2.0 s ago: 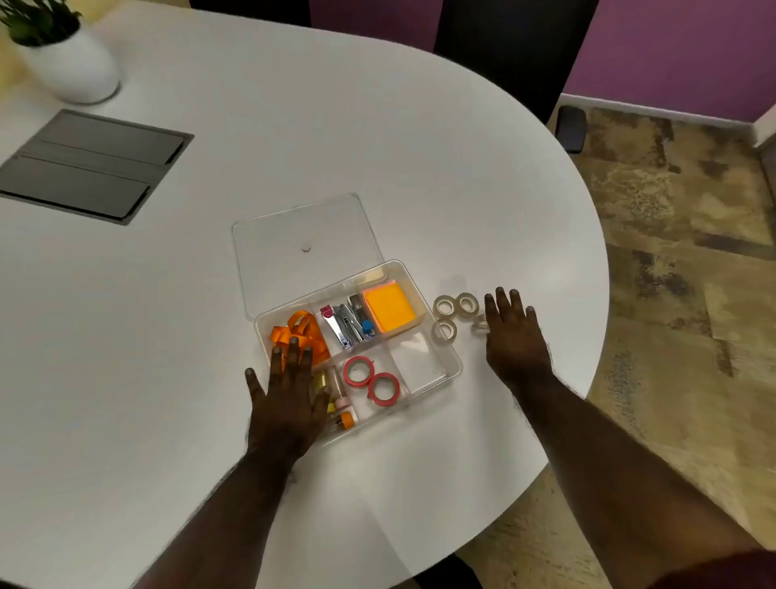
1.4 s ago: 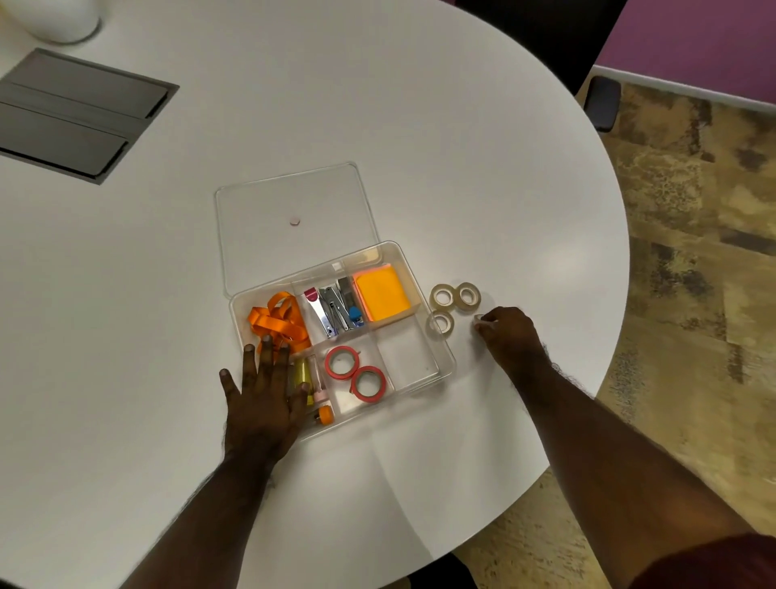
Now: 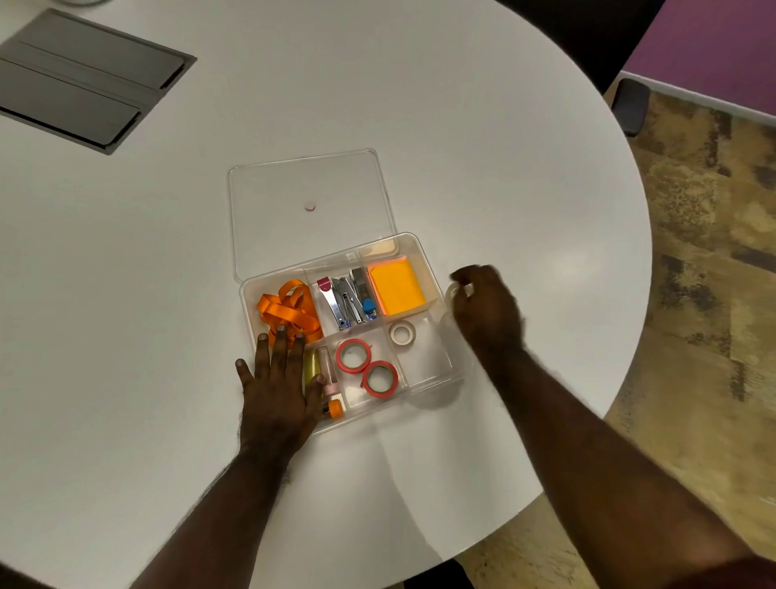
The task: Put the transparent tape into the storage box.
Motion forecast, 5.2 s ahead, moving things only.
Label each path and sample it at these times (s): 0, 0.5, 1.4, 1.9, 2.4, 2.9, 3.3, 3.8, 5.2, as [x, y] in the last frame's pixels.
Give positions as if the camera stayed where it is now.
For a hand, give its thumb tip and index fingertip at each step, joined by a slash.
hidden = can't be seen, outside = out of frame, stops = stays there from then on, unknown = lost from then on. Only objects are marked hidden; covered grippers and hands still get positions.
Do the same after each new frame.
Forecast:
transparent tape roll: [483, 296] [480, 296] [415, 361] stops
transparent tape roll: [455, 322] [455, 322] [455, 322] [455, 322] [459, 319] [469, 298] [425, 329] stops
transparent tape roll: [456, 294] [456, 294] [456, 294] [456, 294] [456, 294] [456, 294] [456, 294] [456, 294] [437, 347]
right hand: [462, 289]/[454, 275] [486, 304]/[481, 283] [405, 370]/[420, 339] [477, 310]/[467, 295] [465, 337]/[453, 305] [459, 320]/[466, 288] [432, 343]/[429, 313] [442, 314]/[434, 302] [437, 362]/[434, 328]

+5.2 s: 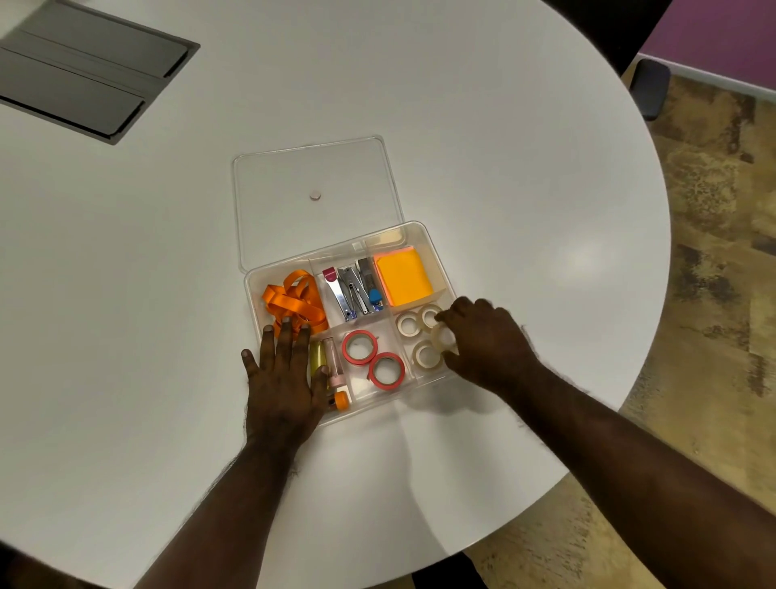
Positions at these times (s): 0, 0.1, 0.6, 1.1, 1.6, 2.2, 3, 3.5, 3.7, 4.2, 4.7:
transparent tape roll: [432, 316] [432, 316] [432, 316] [418, 319] [407, 323] stops
transparent tape roll: [445, 338] [444, 342] hidden hidden hidden hidden hidden hidden hidden hidden [422, 354]
right hand: [446, 355]/[442, 319] [447, 353]/[446, 327] [436, 330]/[438, 323] [427, 327]/[431, 321] [411, 343]/[414, 328] [414, 329]/[426, 318] [444, 314]/[431, 306] [461, 338]/[452, 338] [460, 338]/[452, 337] [443, 338]/[448, 343] [435, 335]/[435, 332]

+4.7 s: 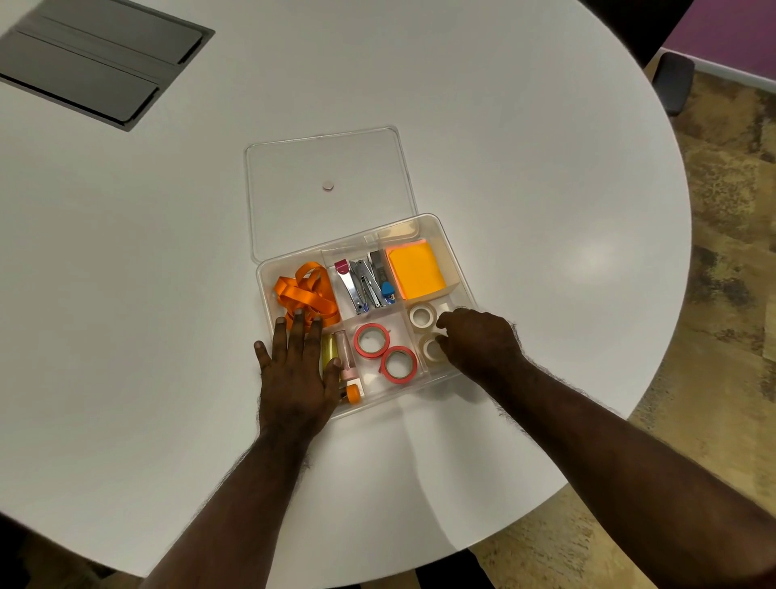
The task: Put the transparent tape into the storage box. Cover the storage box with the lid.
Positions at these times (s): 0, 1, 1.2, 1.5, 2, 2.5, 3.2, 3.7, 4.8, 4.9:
clear plastic lid: [329, 188] [329, 188] [329, 188] [329, 188] [326, 186] [322, 165] [326, 245] [373, 310] stops
left hand: [336, 359]/[314, 320] [334, 360]/[312, 320] [316, 339]/[292, 296] [267, 264]/[243, 222] [253, 236]/[242, 233] [244, 213]/[240, 206] [190, 244]/[231, 238] [269, 326]/[274, 315] [273, 326]/[279, 324] [274, 325]/[278, 324]
right hand: [447, 331]/[447, 327] [457, 290]/[449, 281] [452, 257]/[445, 238] [416, 220]/[422, 197] [396, 201]/[416, 200] [423, 186]/[419, 179] [432, 190]/[427, 169] [452, 245]/[455, 230] [439, 248]/[439, 247] [430, 231]/[434, 235]

